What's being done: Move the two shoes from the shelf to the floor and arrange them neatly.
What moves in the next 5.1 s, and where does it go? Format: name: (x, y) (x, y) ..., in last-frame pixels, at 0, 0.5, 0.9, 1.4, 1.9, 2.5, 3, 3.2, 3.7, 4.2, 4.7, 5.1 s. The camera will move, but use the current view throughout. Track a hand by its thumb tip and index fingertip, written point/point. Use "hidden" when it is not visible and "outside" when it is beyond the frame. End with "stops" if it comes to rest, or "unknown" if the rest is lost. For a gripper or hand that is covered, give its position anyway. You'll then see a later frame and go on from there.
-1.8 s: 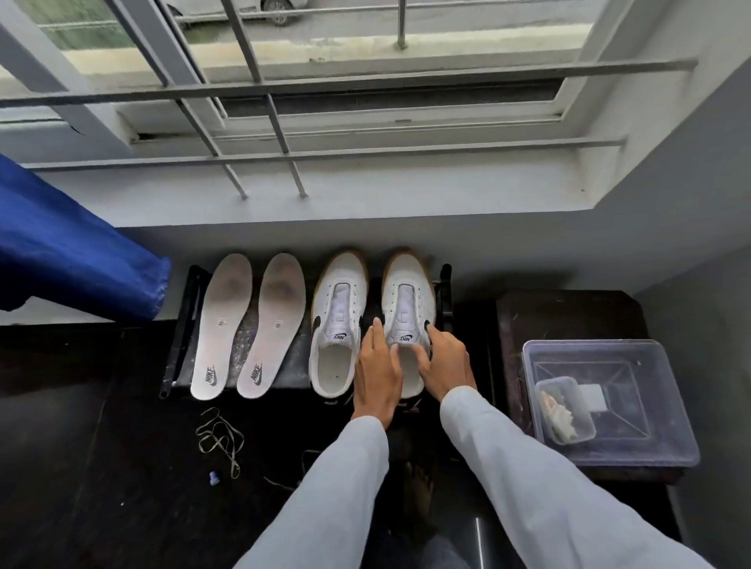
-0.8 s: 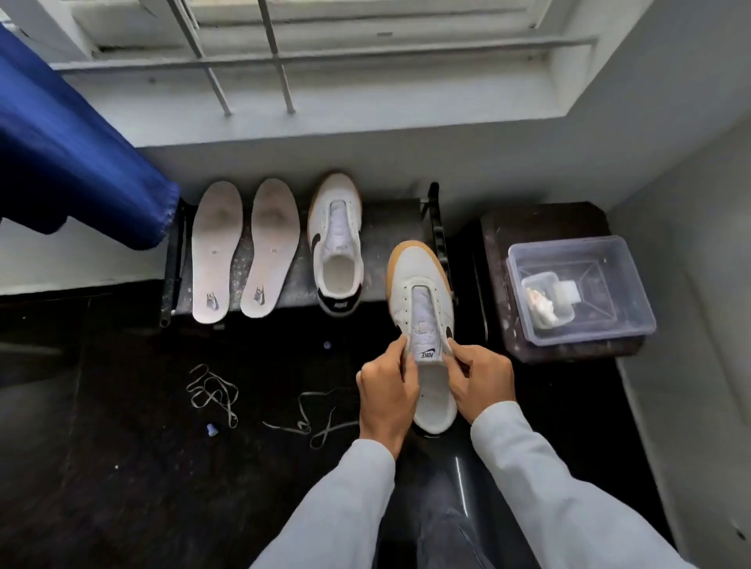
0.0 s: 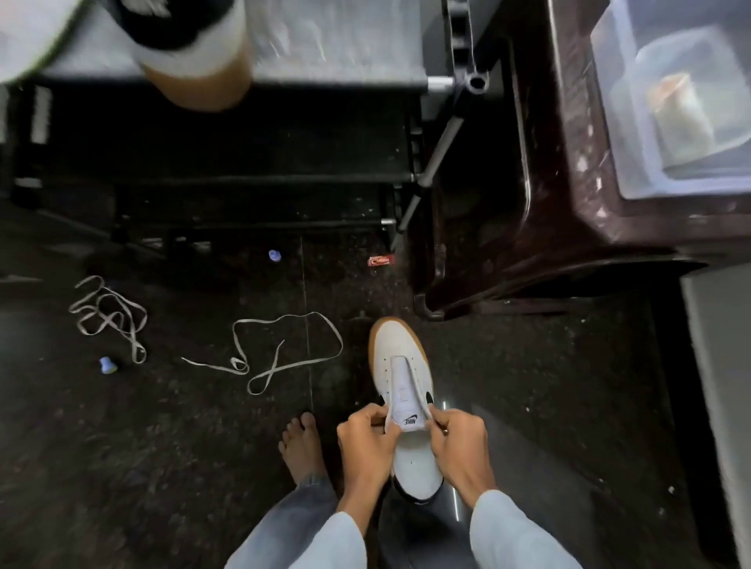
white Nike sneaker: (405, 401) (404, 367) stops
white Nike sneaker: (188, 41) (188, 41) (188, 41) (188, 41) (188, 41) outside outside outside (147, 124) (331, 436) (354, 374) (360, 368)
left hand: (399, 421)/(400, 420) (395, 383)/(398, 385) (394, 387)/(398, 388) (381, 415)/(390, 396) outside outside outside outside unknown
right hand: (428, 417)/(426, 422) (421, 384)/(414, 383) (422, 383)/(416, 381) (424, 410)/(421, 393) outside outside outside outside unknown

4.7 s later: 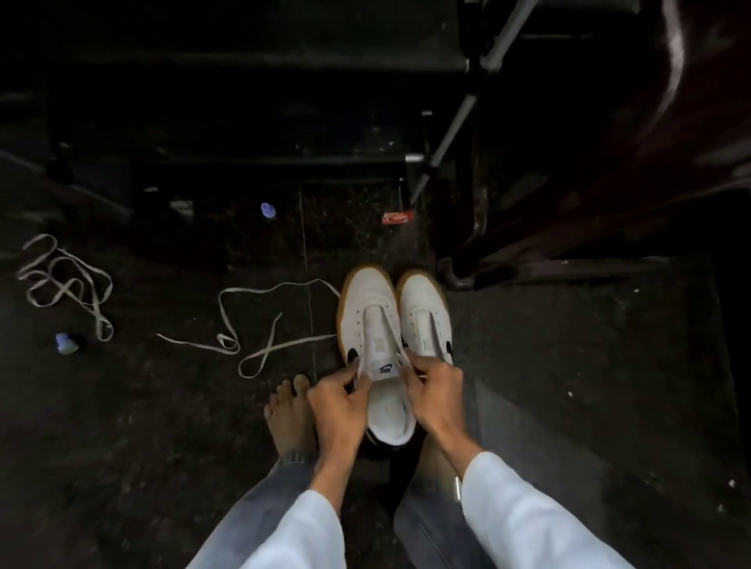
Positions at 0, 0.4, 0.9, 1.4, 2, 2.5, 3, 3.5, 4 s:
left hand: (367, 368)/(363, 356) (370, 371)/(368, 356) (387, 377)/(384, 361) (368, 370)/(372, 359) (379, 373)/(382, 372) (382, 376)/(380, 361) (404, 384)/(379, 337) (572, 433)/(437, 310) unknown
right hand: (406, 366)/(401, 359) (408, 371)/(401, 351) (426, 376)/(417, 355) (409, 372)/(399, 357) (419, 382)/(407, 384) (417, 379)/(412, 383) (416, 384)/(432, 325) (547, 428)/(607, 288) unknown

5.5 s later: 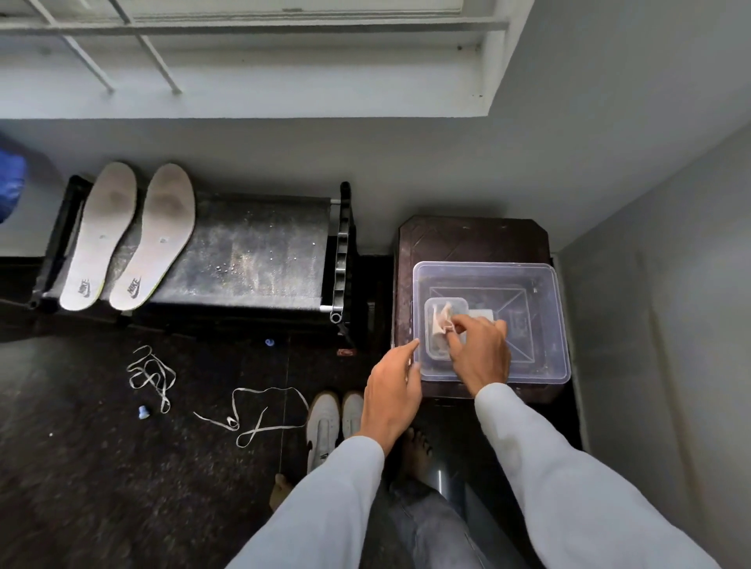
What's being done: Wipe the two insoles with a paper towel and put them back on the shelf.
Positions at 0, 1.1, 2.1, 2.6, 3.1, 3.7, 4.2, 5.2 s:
pale Nike insole: (160, 236) (160, 236) (167, 230) (183, 242) (187, 242) (178, 263) (178, 288) (191, 307)
crumpled white paper towel: (442, 319) (39, 463) (137, 341) (139, 341) (119, 291) (127, 206) (143, 223) (164, 215)
left hand: (415, 362)/(417, 337) (29, 467)/(42, 461) (101, 249)/(115, 240) (122, 241)/(136, 239) (135, 247)/(132, 241) (107, 265)/(115, 255) (108, 290)/(114, 276) (124, 300)/(134, 282)
right hand: (450, 326)/(451, 325) (19, 474)/(61, 446) (129, 345)/(142, 343) (129, 348)/(141, 344) (115, 291)/(130, 289) (134, 206)/(141, 196) (146, 220)/(158, 213) (150, 218)/(185, 215)

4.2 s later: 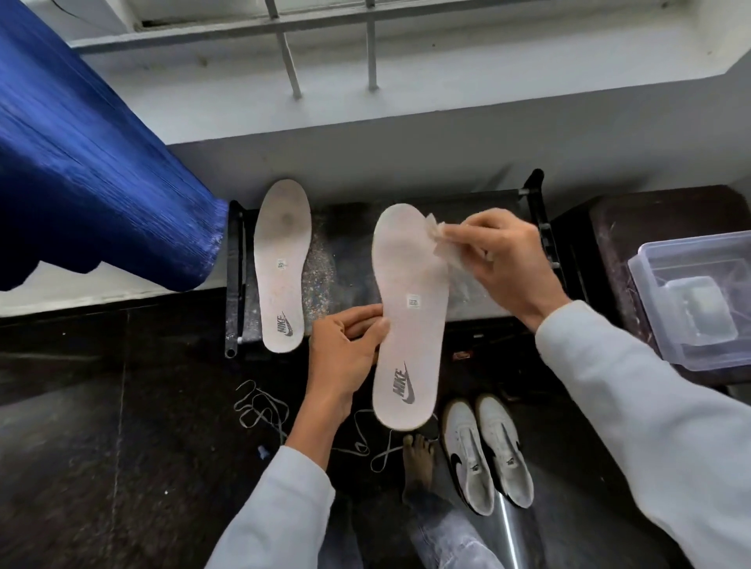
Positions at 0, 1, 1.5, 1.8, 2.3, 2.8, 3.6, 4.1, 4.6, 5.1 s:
pale Nike insole: (412, 312) (420, 324) (414, 333) (407, 326) (390, 339) (386, 337) (395, 341) (394, 345) stops
crumpled white paper towel: (442, 239) (427, 228) (413, 250) (428, 206) (464, 193) (437, 225) (373, 295) (378, 273) (400, 247) (418, 227)
left hand: (387, 324)/(388, 307) (397, 334)/(399, 311) (393, 341)/(397, 317) (384, 343)/(385, 319) (371, 351)/(373, 329) (367, 351)/(368, 329) (379, 353)/(382, 329) (376, 357)/(377, 335) (372, 357)/(375, 335) (369, 359)/(373, 336)
right hand: (449, 236)/(445, 226) (420, 234)/(431, 226) (413, 247)/(418, 245) (446, 218)/(442, 199) (483, 200)/(476, 178) (437, 244)/(444, 241) (399, 294)/(375, 281) (404, 279)/(393, 265) (424, 252)/(406, 231) (439, 230)/(413, 207)

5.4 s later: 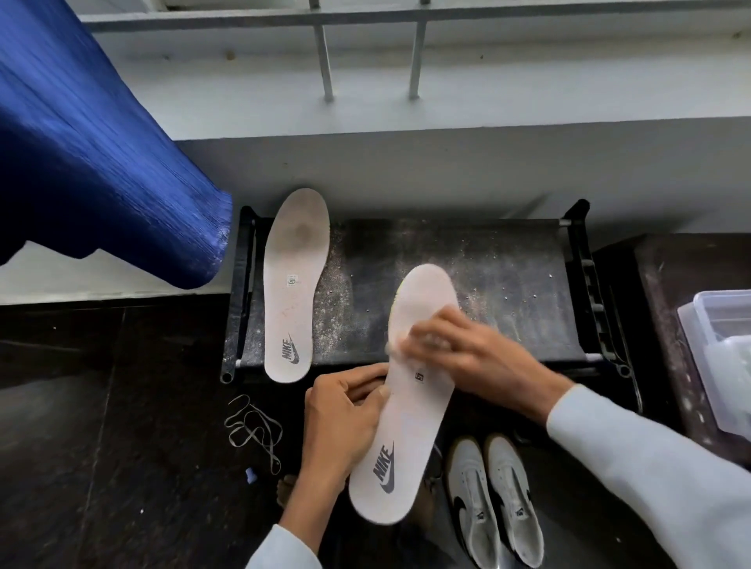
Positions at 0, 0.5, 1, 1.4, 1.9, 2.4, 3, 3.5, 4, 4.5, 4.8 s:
pale Nike insole: (412, 393) (403, 332) (389, 314) (371, 278) (369, 281) (371, 275) stops
pale Nike insole: (293, 284) (293, 284) (293, 284) (293, 284) (293, 284) (293, 282) (294, 282) (313, 268) (447, 306) (466, 319) (472, 336)
crumpled white paper towel: (405, 348) (375, 412) (368, 369) (377, 423) (388, 424) (359, 425) (312, 424) (410, 334) (448, 299) (446, 335) (526, 230)
left hand: (388, 390)/(395, 363) (379, 356)/(378, 332) (365, 334)/(364, 311) (350, 293)/(348, 275) (345, 292)/(340, 288) (277, 293)/(265, 280) (267, 298)/(275, 289) (289, 285)/(290, 271) (417, 307)/(424, 288) (437, 325)/(444, 304) (442, 338)/(451, 313)
right hand: (433, 337)/(405, 339) (425, 430)/(376, 413) (397, 396)/(363, 370) (402, 422)/(368, 408) (407, 423)/(379, 407) (378, 424)/(350, 408) (331, 426)/(307, 403) (423, 333)/(417, 312) (467, 308)/(453, 287) (486, 351)/(450, 323) (530, 230)/(518, 212)

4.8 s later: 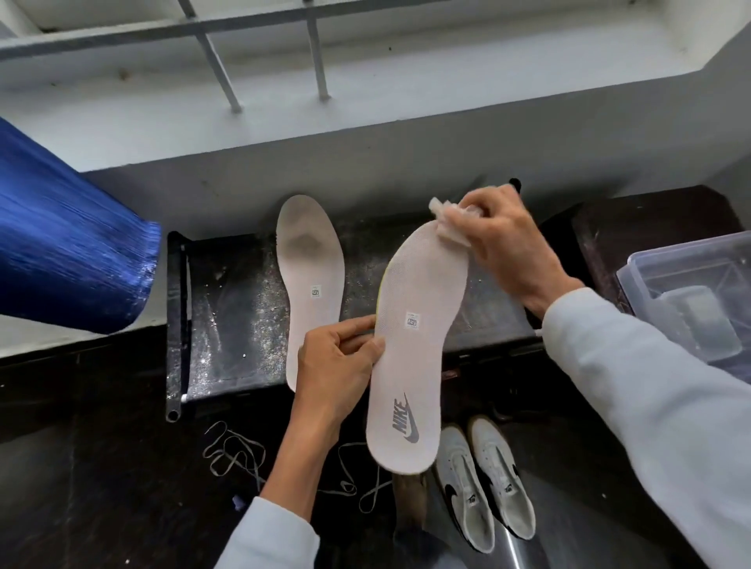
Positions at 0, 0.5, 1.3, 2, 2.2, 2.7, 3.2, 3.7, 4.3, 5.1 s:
pale Nike insole: (413, 334) (403, 353) (392, 359) (389, 357) (384, 354) (381, 351) (372, 297) (376, 294) (386, 338) (366, 344)
crumpled white paper towel: (452, 221) (433, 248) (463, 226) (467, 215) (402, 290) (408, 246) (398, 407) (385, 340) (403, 251) (436, 218)
left hand: (381, 341)/(386, 315) (370, 356)/(375, 327) (357, 364)/(361, 336) (355, 367)/(355, 337) (354, 363)/(355, 336) (353, 358)/(353, 334) (346, 314)/(344, 290) (352, 313)/(351, 288) (356, 348)/(361, 321) (332, 363)/(332, 337)
right hand: (455, 219)/(441, 203) (441, 257)/(419, 240) (461, 238)/(449, 215) (469, 213)/(464, 188) (424, 287)/(388, 269) (415, 255)/(403, 231) (419, 395)/(379, 398) (385, 343)/(373, 325) (420, 253)/(397, 245) (462, 233)/(441, 204)

